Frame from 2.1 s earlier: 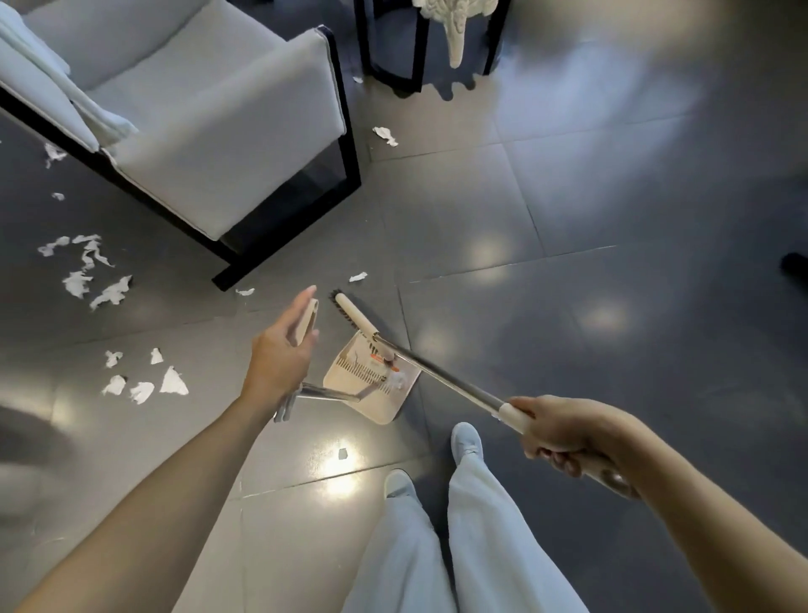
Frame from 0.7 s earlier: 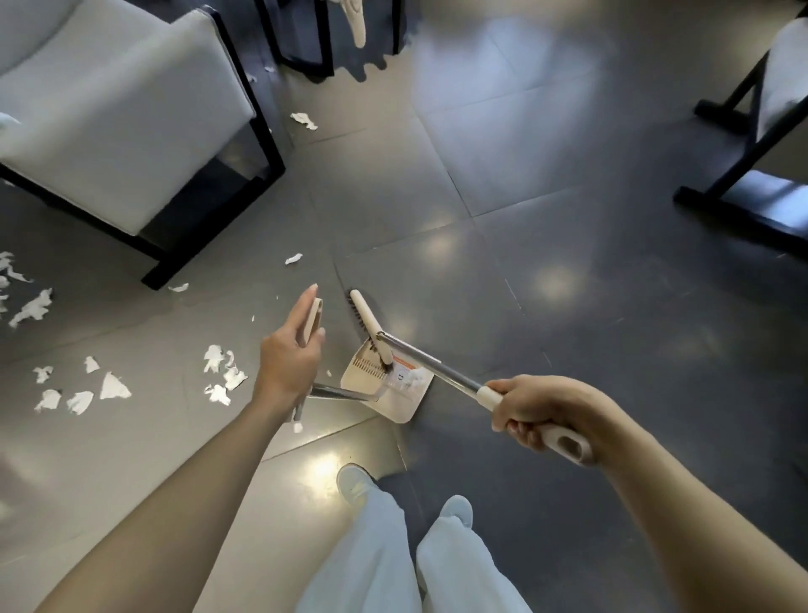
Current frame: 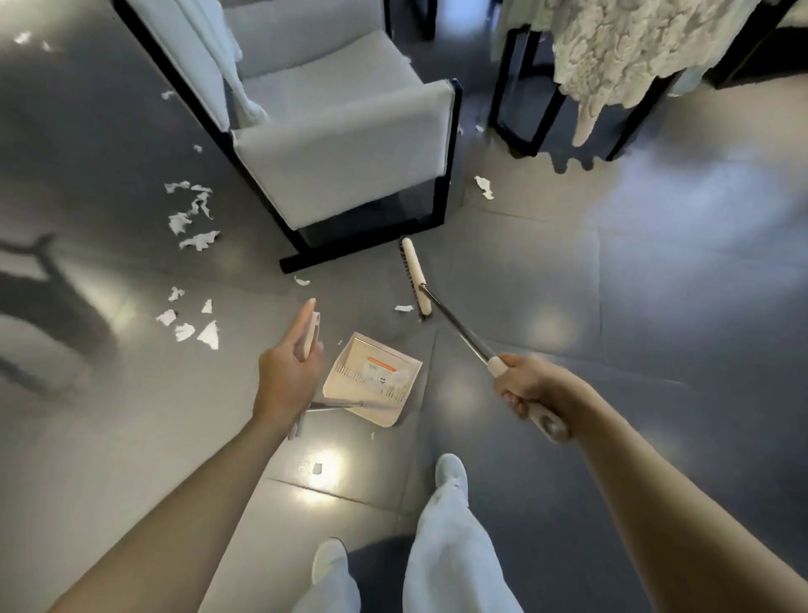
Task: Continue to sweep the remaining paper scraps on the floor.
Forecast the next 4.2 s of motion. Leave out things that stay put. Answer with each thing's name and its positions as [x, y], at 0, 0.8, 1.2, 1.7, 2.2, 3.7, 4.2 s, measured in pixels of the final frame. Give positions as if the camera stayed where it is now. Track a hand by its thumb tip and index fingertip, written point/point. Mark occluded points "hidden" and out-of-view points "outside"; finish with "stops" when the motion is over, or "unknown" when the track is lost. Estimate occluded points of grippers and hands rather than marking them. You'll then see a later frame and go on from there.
broom with metal handle: [460, 327] [392, 402] [410, 469] [402, 558] [348, 568] outside outside
long-handled beige dustpan: [370, 382] [367, 492] outside outside outside outside outside
left hand: [316, 341]/[311, 298] [266, 496]/[243, 457] outside/[240, 611] outside/[229, 583] outside outside outside
right hand: [504, 391]/[495, 384] [464, 417]/[458, 420] [482, 484]/[484, 488] [491, 555]/[463, 555] [431, 560]/[412, 555] outside outside

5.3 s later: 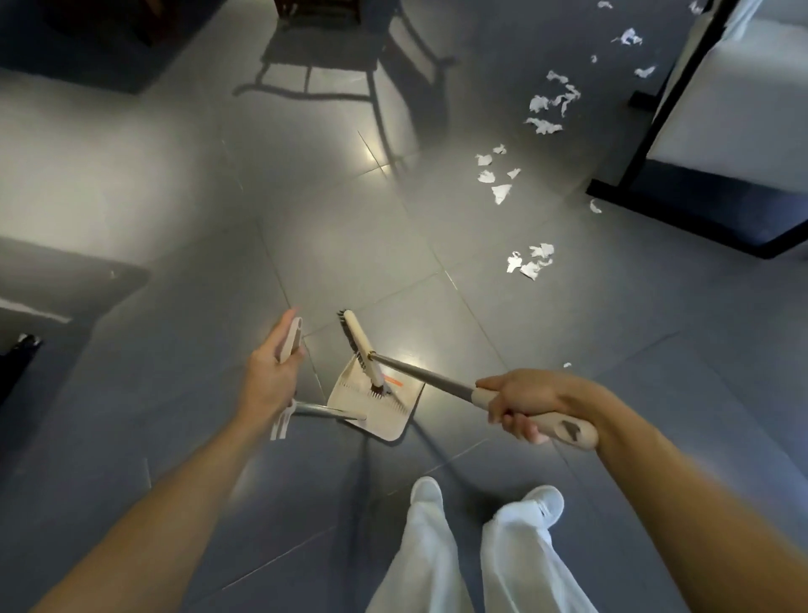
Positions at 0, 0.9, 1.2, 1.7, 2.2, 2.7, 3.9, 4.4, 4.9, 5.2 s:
broom with metal handle: [427, 377] [739, 391] [737, 390] [751, 244] [666, 195] [729, 151] [717, 109] [740, 108] [712, 82] [635, 56]
long-handled beige dustpan: [375, 397] [625, 388] [662, 372] [651, 270] [619, 200] [655, 164] [683, 88] [678, 103] [641, 98] [577, 68]
cluster of crumpled paper scraps: [530, 262] [530, 262] [530, 262] [530, 262] [533, 261] [517, 263] [547, 231] [530, 231] [512, 232] [484, 217]
left hand: [300, 347]/[297, 305] [604, 311]/[627, 276] [637, 285]/[656, 257] [596, 202]/[621, 168] [570, 132]/[585, 103] [606, 112]/[622, 84] [658, 39]/[677, 12] [653, 44]/[672, 15] [592, 57]/[609, 25] [534, 37]/[543, 7]
right hand: [491, 420]/[468, 408] [782, 479]/[750, 461] [806, 467]/[759, 447] [783, 297]/[759, 285] [690, 239]/[668, 225] [787, 188]/[750, 182] [741, 138]/[732, 143] [802, 138]/[784, 141] [756, 113]/[743, 121] [660, 83]/[654, 91]

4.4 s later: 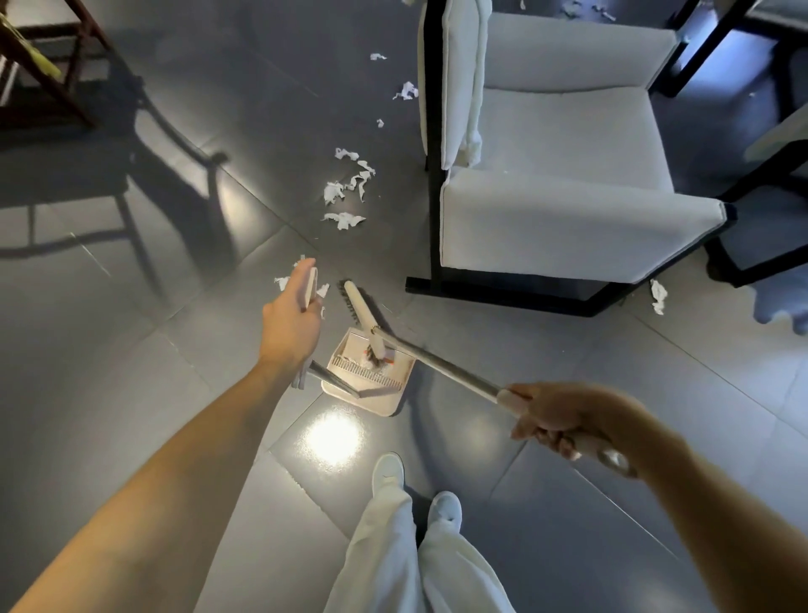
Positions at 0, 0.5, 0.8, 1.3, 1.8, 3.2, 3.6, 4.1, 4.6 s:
broom with metal handle: [442, 365] [396, 344] [315, 281] [243, 277] [242, 249] [291, 58] [300, 38] [276, 46] [312, 50]
long-handled beige dustpan: [367, 374] [307, 401] [220, 351] [171, 295] [167, 270] [234, 81] [222, 56] [234, 44] [230, 51]
cluster of crumpled paper scraps: [347, 365] [323, 380] [277, 362] [259, 333] hidden hidden hidden hidden hidden
cluster of torn paper pieces: [290, 283] [290, 283] [290, 283] [195, 263] [158, 257] hidden hidden hidden hidden
cluster of twisted paper strips: [347, 188] [347, 188] [347, 188] [347, 188] [347, 188] [347, 188] [347, 188] [236, 27] [235, 40]
left hand: [310, 297]/[316, 260] [215, 361]/[214, 322] [139, 322]/[128, 285] [116, 241]/[107, 209] [109, 223]/[100, 187] [188, 35]/[191, 8] [190, 17]/outside outside outside
right hand: [513, 421]/[500, 412] [450, 402]/[446, 394] [347, 329]/[353, 322] [290, 306]/[283, 301] [297, 281]/[286, 265] [315, 87]/[312, 90] [313, 59]/[317, 68] [287, 61]/[300, 71] [308, 72]/[320, 80]

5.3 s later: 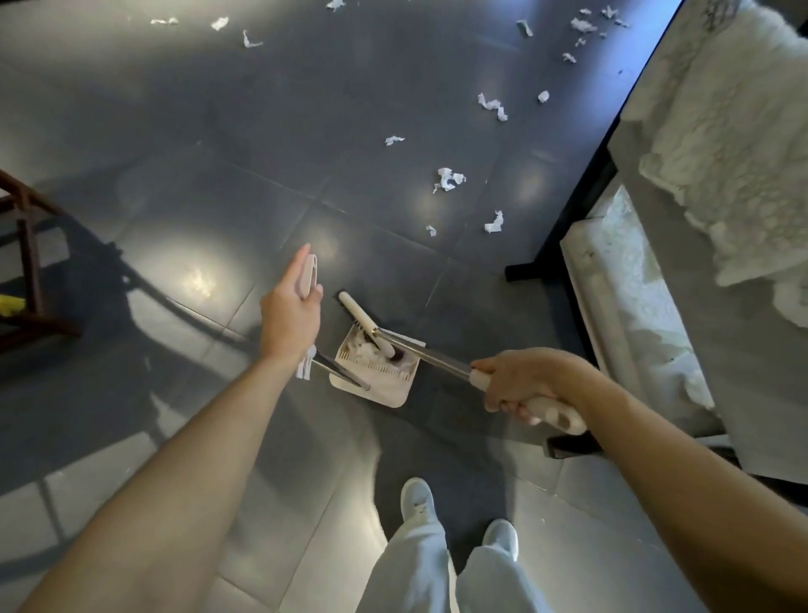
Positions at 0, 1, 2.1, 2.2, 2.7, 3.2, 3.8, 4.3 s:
broom with metal handle: [427, 355] [530, 127] [473, 27] [481, 26] [451, 22] outside outside outside
long-handled beige dustpan: [375, 367] [433, 148] [389, 49] [396, 45] [424, 29] outside outside outside
cluster of twisted paper strips: [370, 354] [435, 137] hidden hidden hidden hidden hidden hidden
left hand: [316, 287]/[307, 247] [401, 74]/[406, 42] outside outside outside outside outside outside
right hand: [486, 401]/[471, 383] [545, 170]/[542, 169] [473, 58]/[478, 65] [483, 58]/[484, 65] [466, 43]/[462, 57] outside outside outside

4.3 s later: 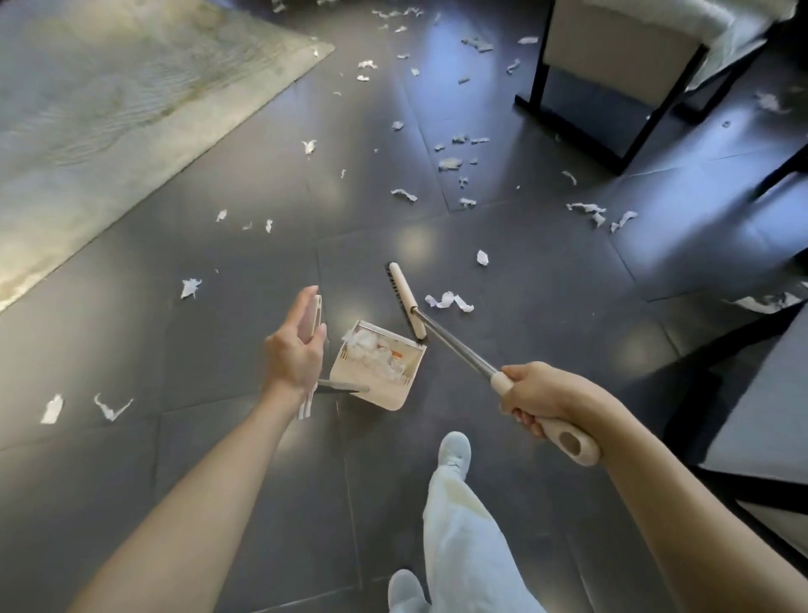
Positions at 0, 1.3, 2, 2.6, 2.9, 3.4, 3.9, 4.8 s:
broom with metal handle: [457, 345] [554, 171] [742, 76] [706, 71] [737, 55] outside outside outside
long-handled beige dustpan: [376, 367] [490, 164] [634, 89] [662, 62] [676, 52] [802, 28] outside outside
group of thin paper strips: [601, 216] [601, 216] [601, 216] [669, 59] hidden hidden hidden hidden
group of white paper scraps: [765, 302] [765, 302] [765, 302] [765, 302] [765, 302] [765, 302] outside outside
left hand: [322, 326]/[317, 288] [470, 119]/[474, 94] [611, 53]/[620, 29] [654, 21]/[664, 2] [674, 16]/outside [790, 5]/outside outside outside
right hand: [512, 406]/[493, 397] [606, 193]/[584, 188] [757, 101]/[746, 113] [750, 81]/[720, 94] [799, 62]/[769, 70] outside outside outside

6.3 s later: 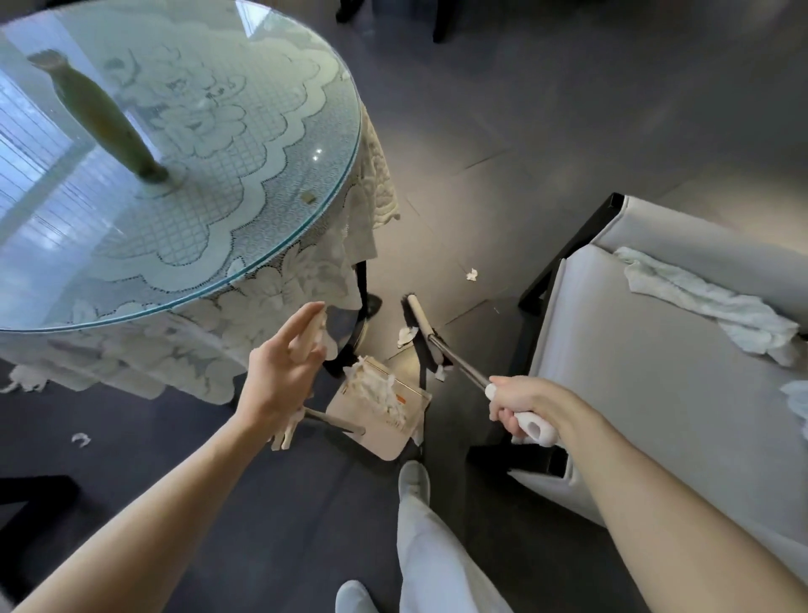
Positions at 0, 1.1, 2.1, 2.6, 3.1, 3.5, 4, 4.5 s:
broom with metal handle: [462, 364] [487, 283] [418, 513] [401, 564] [402, 542] [356, 485] [354, 554] [366, 505]
long-handled beige dustpan: [376, 408] [419, 317] outside [285, 610] [296, 602] [272, 575] [273, 584] [281, 584]
group of white paper scraps: [418, 432] [418, 432] [394, 462] [394, 474] [351, 469] [330, 457] [317, 465] [334, 459]
crumpled white paper scrap: [407, 336] [429, 280] [312, 524] [315, 516] [301, 508] hidden hidden hidden
left hand: [318, 347]/[323, 300] [378, 294]/[389, 249] [202, 576]/[208, 523] [246, 538]/[253, 487] [245, 527]/[252, 480] [217, 506]/[219, 459] [224, 504]/[229, 455] [219, 514]/[222, 469]
right hand: [496, 415]/[483, 384] [519, 325]/[504, 314] [480, 594]/[464, 525] outside/[423, 603] outside/[447, 558] [389, 556]/[389, 498] outside/[402, 570] [408, 566]/[398, 531]

